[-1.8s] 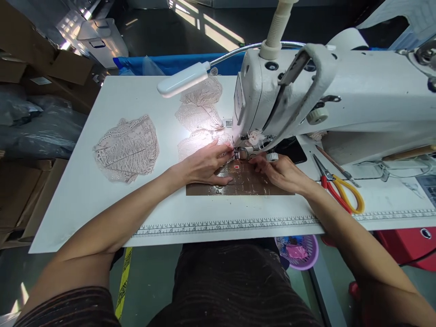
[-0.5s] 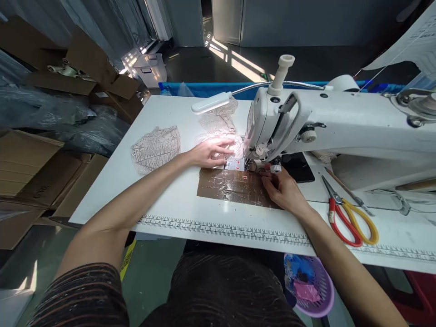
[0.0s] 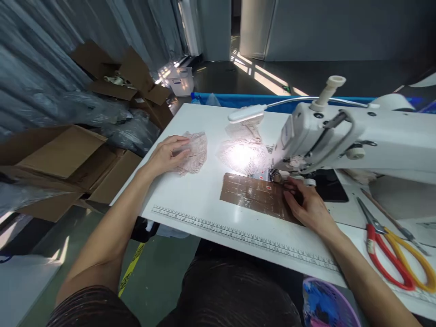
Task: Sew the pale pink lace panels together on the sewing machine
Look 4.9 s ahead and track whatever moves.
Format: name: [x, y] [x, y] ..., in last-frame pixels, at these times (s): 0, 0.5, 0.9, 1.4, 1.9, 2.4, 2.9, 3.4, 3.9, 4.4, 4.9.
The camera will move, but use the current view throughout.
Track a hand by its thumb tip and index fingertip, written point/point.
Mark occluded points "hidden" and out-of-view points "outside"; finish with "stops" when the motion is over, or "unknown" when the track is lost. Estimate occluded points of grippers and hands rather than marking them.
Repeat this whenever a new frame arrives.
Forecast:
pale pink lace panel: [243, 156] [243, 156] [243, 156] [236, 166] [243, 163] [241, 162] [248, 146] [247, 152] stops
pale pink lace panel: [189, 153] [192, 152] [215, 173] [230, 192] [230, 192] [230, 192] [230, 192] [233, 189] [259, 211] [259, 205] [263, 209]
left hand: [192, 153]/[195, 145] [197, 153]/[194, 153] [230, 164]/[228, 168] [259, 177]/[241, 175] [253, 166]/[252, 161] [250, 161]/[249, 156] [238, 151]/[236, 143] [237, 176]/[230, 177] [270, 202]/[260, 188] [268, 191]/[264, 183] [258, 190]/[254, 181]
right hand: [286, 195]/[284, 183] [285, 194]/[283, 182] [285, 192]/[280, 182] [284, 192]/[280, 181] [285, 191]/[280, 186] [286, 191]/[280, 184] [286, 192]/[280, 183] [287, 193]/[279, 186] [261, 209]/[253, 188] [265, 193]/[259, 180] [271, 208]/[257, 201]

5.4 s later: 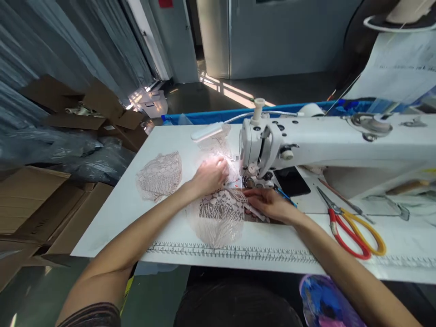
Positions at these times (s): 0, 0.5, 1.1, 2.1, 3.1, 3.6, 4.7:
pale pink lace panel: [218, 161] [227, 144] [225, 151] stops
pale pink lace panel: [219, 216] [216, 214] [216, 216] [221, 200] stops
left hand: [227, 174]/[227, 168] [238, 144]/[236, 144] [230, 183]/[232, 184] [239, 206]/[240, 188] [237, 201]/[242, 201] [238, 204]/[241, 203] [239, 210]/[239, 211]
right hand: [247, 201]/[241, 197] [242, 197]/[241, 197] [244, 200]/[245, 200] [250, 205]/[246, 202] [249, 199]/[240, 188] stops

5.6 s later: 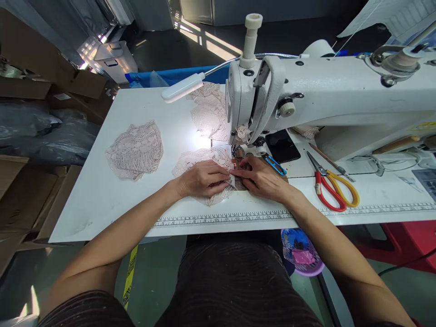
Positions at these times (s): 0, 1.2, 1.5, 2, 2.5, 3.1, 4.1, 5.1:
pale pink lace panel: [206, 175] [206, 176] [208, 174] [208, 170] [207, 170] [206, 170] [207, 166] [207, 163]
left hand: [227, 184]/[230, 181] [226, 177]/[230, 164] [229, 173]/[232, 163] [227, 172]/[233, 161] [228, 171]/[235, 161] [228, 172]/[233, 161] [229, 168]/[231, 160] [233, 172]/[231, 172]
right hand: [243, 179]/[228, 174] [241, 178]/[229, 175] [239, 179]/[229, 173] [238, 177]/[229, 172] [240, 178]/[228, 173] [238, 178]/[229, 172] [239, 173]/[232, 165] [251, 160]/[243, 161]

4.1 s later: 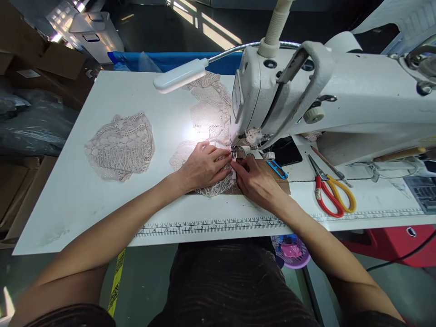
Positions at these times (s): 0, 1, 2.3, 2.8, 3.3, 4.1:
pale pink lace panel: [204, 167] [206, 164] [206, 165] [205, 162] [203, 159] [203, 158]
left hand: [230, 171]/[231, 162] [234, 176]/[231, 175] [231, 180]/[233, 181] [232, 185]/[233, 181] [231, 179]/[234, 172] [229, 176]/[231, 166]
right hand: [240, 176]/[232, 167] [252, 163]/[244, 163] [244, 172]/[232, 164] [244, 175]/[232, 168] [242, 170]/[233, 164] [244, 174]/[232, 166]

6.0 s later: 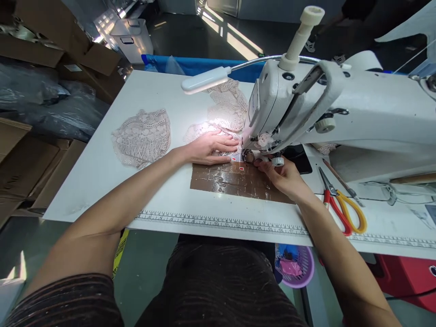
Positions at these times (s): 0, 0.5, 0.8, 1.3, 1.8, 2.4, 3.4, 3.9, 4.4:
pale pink lace panel: [227, 112] [227, 112] [227, 112] [227, 112] [227, 112] [227, 112] [227, 112] [231, 106] [236, 98]
pale pink lace panel: [213, 143] [200, 157] [209, 151] [209, 162] [206, 163] [204, 165] [202, 163] [208, 160] [210, 151]
left hand: [229, 160]/[238, 155] [229, 170]/[231, 158] [227, 144]/[225, 148] [221, 151]/[220, 145] [218, 148]/[220, 139] [212, 151]/[206, 155] [207, 149]/[197, 155] [235, 118]/[226, 126] unknown
right hand: [259, 163]/[258, 162] [258, 165]/[257, 167] [259, 164]/[257, 164] [258, 168]/[254, 166] [258, 168]/[253, 169] [259, 169]/[254, 167] [258, 172]/[252, 172] [257, 170]/[251, 173] [256, 171]/[247, 169]

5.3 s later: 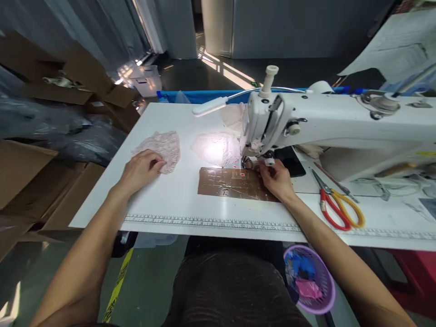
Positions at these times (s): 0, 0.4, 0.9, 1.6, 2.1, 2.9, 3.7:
pale pink lace panel: [159, 151] [160, 150] [188, 173] [221, 198] [222, 197] [233, 210] [215, 199]
left hand: [163, 162]/[162, 165] [164, 159]/[162, 164] [195, 163]/[191, 169] [220, 178]/[217, 180] [228, 179]/[224, 179] [233, 208]/[249, 200] [226, 159]/[228, 159]
right hand: [260, 167]/[258, 167] [252, 166]/[252, 164] [249, 168]/[250, 164] [254, 168]/[253, 165] [253, 180]/[248, 183] [237, 223]/[230, 181] [259, 175]/[256, 171]

